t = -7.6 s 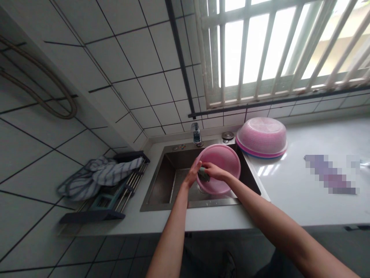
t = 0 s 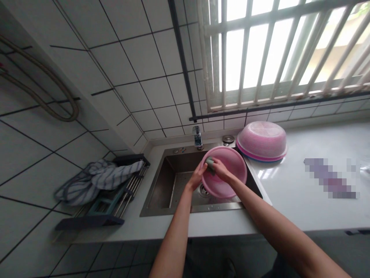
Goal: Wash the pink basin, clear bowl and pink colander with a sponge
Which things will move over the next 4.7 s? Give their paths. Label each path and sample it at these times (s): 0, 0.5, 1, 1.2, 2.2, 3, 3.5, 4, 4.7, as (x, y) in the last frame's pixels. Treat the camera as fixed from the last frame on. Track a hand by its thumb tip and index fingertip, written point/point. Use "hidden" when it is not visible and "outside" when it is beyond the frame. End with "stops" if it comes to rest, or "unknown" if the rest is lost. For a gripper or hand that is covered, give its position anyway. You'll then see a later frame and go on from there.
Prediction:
green sponge: (210, 165) (213, 166) (215, 164) (205, 177) (207, 172) (205, 176) (205, 174) (207, 171) (212, 165)
right hand: (209, 165)/(208, 164) (211, 163)/(211, 163) (213, 159)/(213, 159) (204, 170)/(203, 169) (206, 165)/(206, 165) (204, 171)/(204, 170) (204, 168)/(204, 168) (206, 166)/(206, 166) (210, 162)/(209, 162)

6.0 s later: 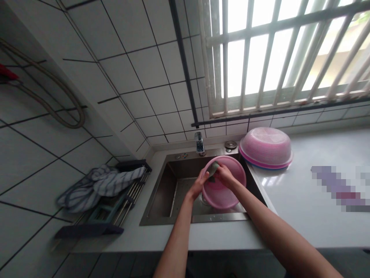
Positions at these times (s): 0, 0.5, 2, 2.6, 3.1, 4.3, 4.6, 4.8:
green sponge: (213, 171) (213, 170) (217, 168) (210, 174) (210, 175) (214, 170) (207, 178) (217, 167)
right hand: (213, 167)/(211, 166) (213, 167)/(212, 167) (217, 164)/(216, 163) (210, 172)/(209, 172) (207, 175)/(206, 175) (213, 167)/(213, 166) (207, 174)/(207, 174) (217, 163)/(217, 163)

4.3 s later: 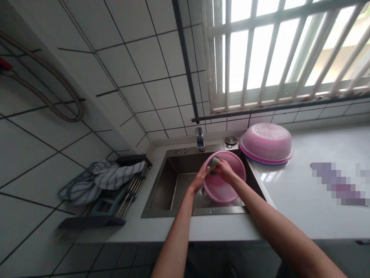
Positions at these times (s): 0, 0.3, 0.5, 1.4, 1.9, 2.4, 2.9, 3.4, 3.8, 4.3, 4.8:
green sponge: (213, 164) (207, 173) (217, 162) (215, 164) (214, 164) (215, 164) (217, 164) (215, 164) (213, 164) (215, 163) (219, 163)
right hand: (213, 162)/(213, 161) (207, 169)/(207, 169) (217, 158)/(217, 158) (216, 160)/(216, 160) (215, 163)/(215, 162) (216, 161)/(215, 160) (217, 159)/(217, 158) unknown

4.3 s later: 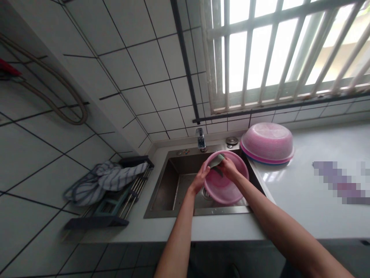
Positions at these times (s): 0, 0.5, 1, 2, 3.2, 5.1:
green sponge: (216, 163) (220, 163) (220, 162) (208, 178) (213, 166) (216, 164)
right hand: (216, 159)/(216, 158) (218, 158)/(218, 158) (220, 156)/(220, 157) (207, 173)/(206, 172) (214, 161)/(213, 163) (219, 154)/(216, 161)

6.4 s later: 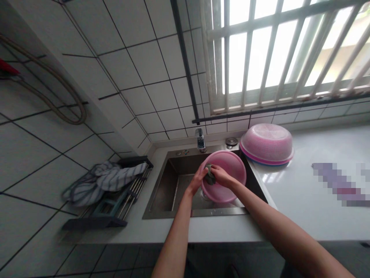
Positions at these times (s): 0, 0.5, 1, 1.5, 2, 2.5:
pink plastic basin: (224, 177) (217, 169) (224, 176) stops
green sponge: (209, 175) (209, 180) (209, 183) (209, 184) (210, 188) (210, 180)
right hand: (208, 168)/(208, 168) (205, 176)/(205, 176) (205, 179)/(206, 181) (206, 181)/(205, 183) (205, 184)/(208, 185) (208, 173)/(208, 174)

